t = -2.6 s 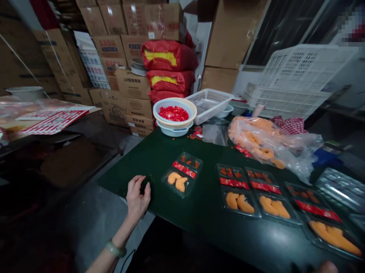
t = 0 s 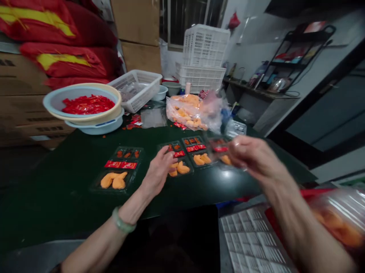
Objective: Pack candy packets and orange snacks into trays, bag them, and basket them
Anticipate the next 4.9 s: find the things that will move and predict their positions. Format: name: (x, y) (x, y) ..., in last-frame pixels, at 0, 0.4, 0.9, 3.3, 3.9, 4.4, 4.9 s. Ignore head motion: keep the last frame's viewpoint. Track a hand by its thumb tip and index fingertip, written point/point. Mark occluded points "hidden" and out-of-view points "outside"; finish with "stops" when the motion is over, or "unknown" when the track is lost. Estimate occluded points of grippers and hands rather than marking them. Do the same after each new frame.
clear tray of orange snacks and red packets: (176, 159) (176, 159) (175, 159) (161, 162) stops
clear plastic tray lid: (225, 150) (173, 157) (175, 160) (161, 162) stops
clear plastic tray lid: hidden hidden hidden (261, 155) (266, 114) (130, 162) (120, 175)
left hand: (172, 154)/(170, 147) (165, 151)/(159, 150) (168, 156)/(164, 150) (171, 160)/(173, 154) (175, 153)/(173, 144) (117, 160)/(116, 153) (103, 173)/(107, 166)
right hand: (238, 148)/(242, 154) (193, 160)/(200, 164) (186, 163)/(187, 162) (254, 161)/(258, 163) (273, 130)/(274, 133) (137, 171)/(143, 171) (120, 190)/(131, 172)

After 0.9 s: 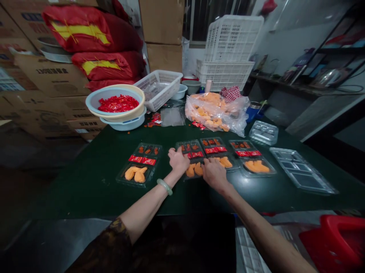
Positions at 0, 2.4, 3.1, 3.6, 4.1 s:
clear tray of orange snacks and red packets: (192, 159) (178, 160) stops
clear plastic tray lid: (192, 159) (177, 160) stops
clear plastic tray lid: hidden (298, 164) (316, 115) (151, 158) (140, 168)
left hand: (185, 155)/(181, 149) (188, 159)/(190, 153) (193, 153)/(191, 143) (139, 155)/(138, 148) (127, 165)/(129, 160)
right hand: (204, 164)/(204, 163) (286, 170)/(292, 173) (325, 135)/(325, 140) (157, 168)/(162, 168) (140, 183)/(150, 167)

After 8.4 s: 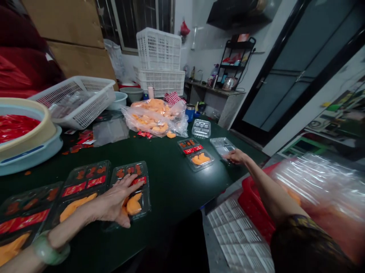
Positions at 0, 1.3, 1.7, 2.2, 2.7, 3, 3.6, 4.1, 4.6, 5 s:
clear tray of orange snacks and red packets: (195, 152) (195, 152) (195, 152) (195, 152) (196, 152) (192, 160) (184, 176) stops
clear plastic tray lid: (225, 149) (225, 149) (225, 149) (225, 148) (225, 148) (239, 131) (185, 175) stops
left hand: (127, 224)/(142, 182) (126, 223)/(142, 182) (125, 222)/(141, 183) (126, 223)/(141, 183) (199, 180)/(203, 166) (188, 189)/(191, 178) (173, 170)/(169, 163) (177, 170)/(174, 161) (183, 169)/(182, 161) (183, 169)/(182, 162)
right hand: (224, 153)/(230, 157) (220, 152)/(229, 157) (220, 152)/(229, 157) (221, 155)/(226, 158) (221, 156)/(223, 154) (246, 137)/(243, 138) (203, 180)/(207, 186) (197, 169)/(197, 162) (193, 168)/(193, 163) (184, 172)/(188, 166)

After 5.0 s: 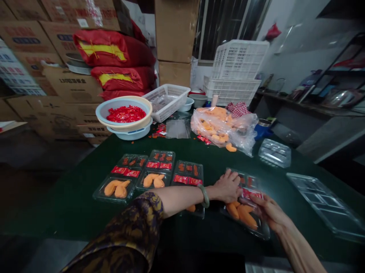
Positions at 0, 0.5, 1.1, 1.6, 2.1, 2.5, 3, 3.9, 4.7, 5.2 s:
clear tray of orange snacks and red packets: (245, 202) (244, 201) (243, 200) (267, 237) outside outside outside outside outside (248, 224)
clear plastic tray lid: (245, 202) (245, 201) (244, 201) (265, 236) outside outside outside outside outside (246, 223)
clear plastic bag: (177, 128) (176, 127) (177, 135) (209, 155) (262, 192) (265, 198) (281, 211) (286, 220) (283, 218) (255, 196)
left hand: (243, 192)/(242, 183) (178, 141)/(180, 138) (185, 137)/(179, 144) (222, 162)/(218, 162) (265, 217)/(260, 216) (270, 231)/(266, 229) (281, 240)/(283, 249) (276, 250)/(280, 258) (247, 227)/(251, 228) (226, 211)/(240, 205)

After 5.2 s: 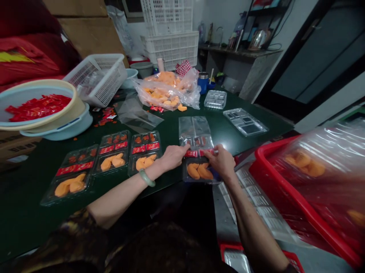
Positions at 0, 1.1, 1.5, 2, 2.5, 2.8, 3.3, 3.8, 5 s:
clear tray of orange snacks and red packets: (145, 152) (145, 152) (145, 152) (145, 152) (145, 152) (143, 153) (136, 154) (175, 159) (169, 210)
clear tray of orange snacks and red packets: (198, 158) (192, 131) (185, 124) (186, 127) stops
clear plastic tray lid: (145, 152) (145, 152) (145, 152) (145, 152) (145, 152) (143, 153) (136, 154) (175, 159) (169, 210)
clear plastic tray lid: (198, 158) (192, 131) (185, 124) (186, 127) stops
clear plastic bag: (195, 135) (192, 130) (185, 124) (186, 127) stops
clear plastic bag: (141, 118) (141, 118) (141, 118) (141, 118) (141, 118) (141, 118) (141, 118) (143, 120) (161, 144)
left hand: (179, 156)/(188, 147) (184, 152)/(191, 149) (182, 141)/(183, 134) (189, 147)/(188, 141) (139, 132)/(141, 132) (145, 163)/(150, 142) (143, 171)/(145, 140) (154, 130)/(154, 131) (165, 161)/(163, 161)
right hand: (204, 151)/(211, 151) (194, 145)/(196, 145) (186, 136)/(185, 136) (239, 116)/(241, 119) unknown

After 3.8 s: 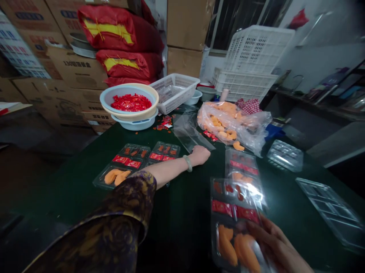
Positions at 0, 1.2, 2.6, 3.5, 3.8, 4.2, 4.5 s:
clear tray of orange snacks and red packets: (235, 221) outside (233, 272) (232, 265) (205, 229) (209, 222) (205, 194)
clear plastic tray lid: (235, 221) outside (233, 272) (232, 265) (205, 229) (209, 222) (205, 194)
clear plastic bag: (193, 138) (208, 181) (211, 178) (213, 182) (202, 178) stops
left hand: (205, 157)/(204, 158) (214, 208)/(210, 205) (217, 203)/(217, 205) (197, 216)/(206, 206) (182, 210)/(191, 201) (183, 206)/(194, 198) (184, 208)/(192, 206)
right hand: (249, 220)/(244, 215) outside/(236, 270) (249, 259)/(236, 215) (250, 263)/(245, 227) (219, 223)/(224, 210) (218, 266)/(214, 232) (208, 226)/(212, 217)

